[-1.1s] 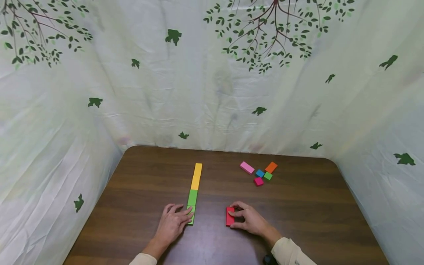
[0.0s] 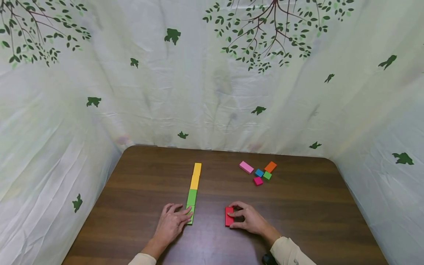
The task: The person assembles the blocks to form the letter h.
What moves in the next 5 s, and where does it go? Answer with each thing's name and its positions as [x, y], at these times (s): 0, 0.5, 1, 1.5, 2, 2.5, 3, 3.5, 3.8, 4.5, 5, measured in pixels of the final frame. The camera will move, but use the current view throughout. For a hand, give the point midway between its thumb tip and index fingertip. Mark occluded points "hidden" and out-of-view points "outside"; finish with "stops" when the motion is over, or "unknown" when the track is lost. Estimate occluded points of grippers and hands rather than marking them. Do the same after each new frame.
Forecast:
light pink rectangular block: [246, 167] [246, 167] [246, 167] [246, 167] [246, 167] [244, 168] [243, 171] [239, 176] [237, 181] [234, 187] [230, 193]
right hand: [222, 220] [222, 220] [224, 217] [235, 195] [237, 176] [235, 170] [234, 171] [231, 177] [229, 181] [227, 190] [223, 195]

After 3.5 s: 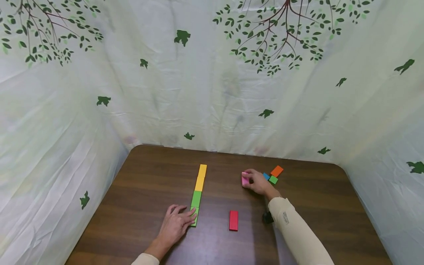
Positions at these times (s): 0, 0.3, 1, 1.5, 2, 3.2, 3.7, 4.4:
light pink rectangular block: [245, 179] [243, 184] [239, 190] [235, 196] [233, 200] stops
right hand: [237, 180] [234, 184] [232, 192] [229, 198] [227, 201] [228, 204] [226, 206] [223, 210]

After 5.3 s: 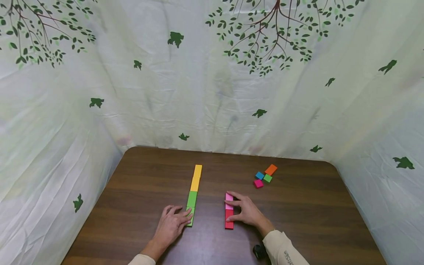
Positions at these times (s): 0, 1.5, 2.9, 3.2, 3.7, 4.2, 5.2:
orange rectangular block: [271, 170] [271, 170] [270, 168] [268, 169] [263, 169] [256, 168] [235, 170]
right hand: [219, 210] [242, 184] [259, 170] [259, 171] [257, 172] [249, 170] [230, 174]

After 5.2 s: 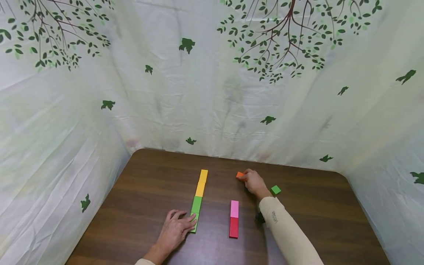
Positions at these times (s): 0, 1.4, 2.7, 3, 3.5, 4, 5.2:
orange rectangular block: [242, 176] [217, 187] [211, 188] stops
right hand: [236, 180] [211, 190] [205, 190] [205, 190] [205, 190] [218, 184] [245, 187]

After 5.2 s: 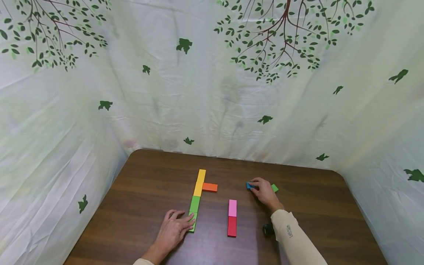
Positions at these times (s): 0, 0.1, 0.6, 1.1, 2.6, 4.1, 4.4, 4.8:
small blue square block: [250, 185] [248, 185] [240, 186] [232, 188] [221, 188] stops
right hand: [243, 186] [242, 186] [234, 188] [226, 189] [215, 189] [239, 187] [246, 190] [249, 193]

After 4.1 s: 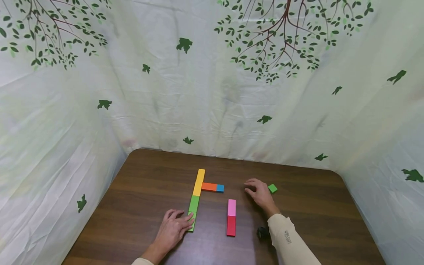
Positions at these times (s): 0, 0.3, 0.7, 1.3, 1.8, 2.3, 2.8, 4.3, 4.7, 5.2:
small magenta square block: [259, 191] [259, 191] [258, 192] [257, 192] [252, 192] [242, 191] [235, 189] [227, 189] stops
right hand: [238, 187] [245, 189] [248, 192] [249, 194] [245, 193] [236, 194] [228, 191] [221, 191] [226, 188] [245, 185]

